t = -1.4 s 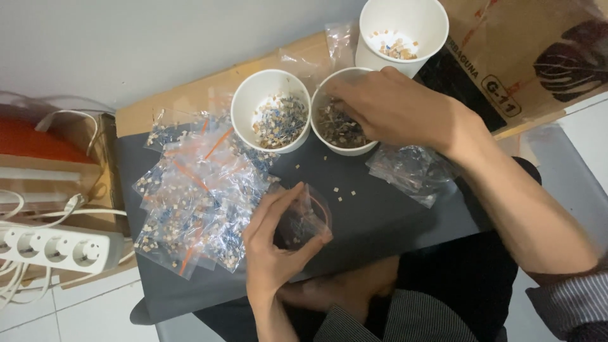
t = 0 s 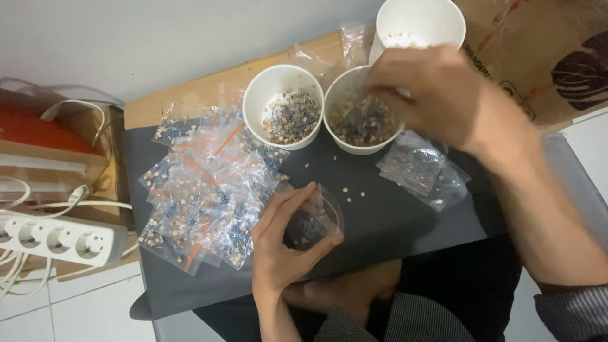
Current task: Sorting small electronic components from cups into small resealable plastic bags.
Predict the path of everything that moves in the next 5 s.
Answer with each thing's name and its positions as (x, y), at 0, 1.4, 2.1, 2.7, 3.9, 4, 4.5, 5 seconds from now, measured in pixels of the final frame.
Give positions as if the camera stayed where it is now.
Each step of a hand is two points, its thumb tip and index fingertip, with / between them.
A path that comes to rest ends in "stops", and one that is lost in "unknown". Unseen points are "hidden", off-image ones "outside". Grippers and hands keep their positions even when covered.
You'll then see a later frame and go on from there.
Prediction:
right hand: (367, 94)/(360, 93) (366, 113)/(343, 99) (360, 123)/(354, 88) (369, 120)/(380, 127) (363, 126)/(351, 117) (371, 127)/(346, 119) (371, 116)/(378, 127) (406, 109)/(361, 120)

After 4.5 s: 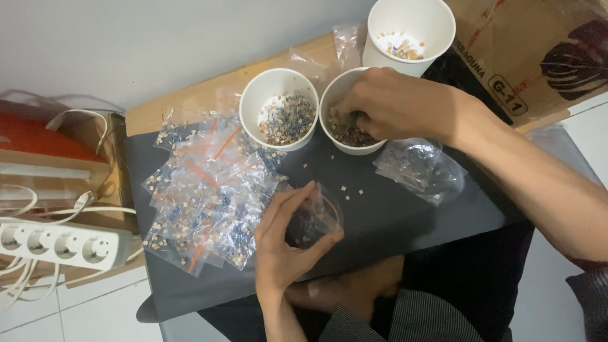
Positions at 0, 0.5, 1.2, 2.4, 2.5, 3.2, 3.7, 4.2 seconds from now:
right hand: (365, 114)/(373, 125) (399, 105)/(355, 119) (352, 109)/(338, 105) (380, 116)/(345, 101) (382, 115)/(354, 99) (347, 98)/(352, 95) (350, 134)/(353, 133) (358, 122)/(358, 118)

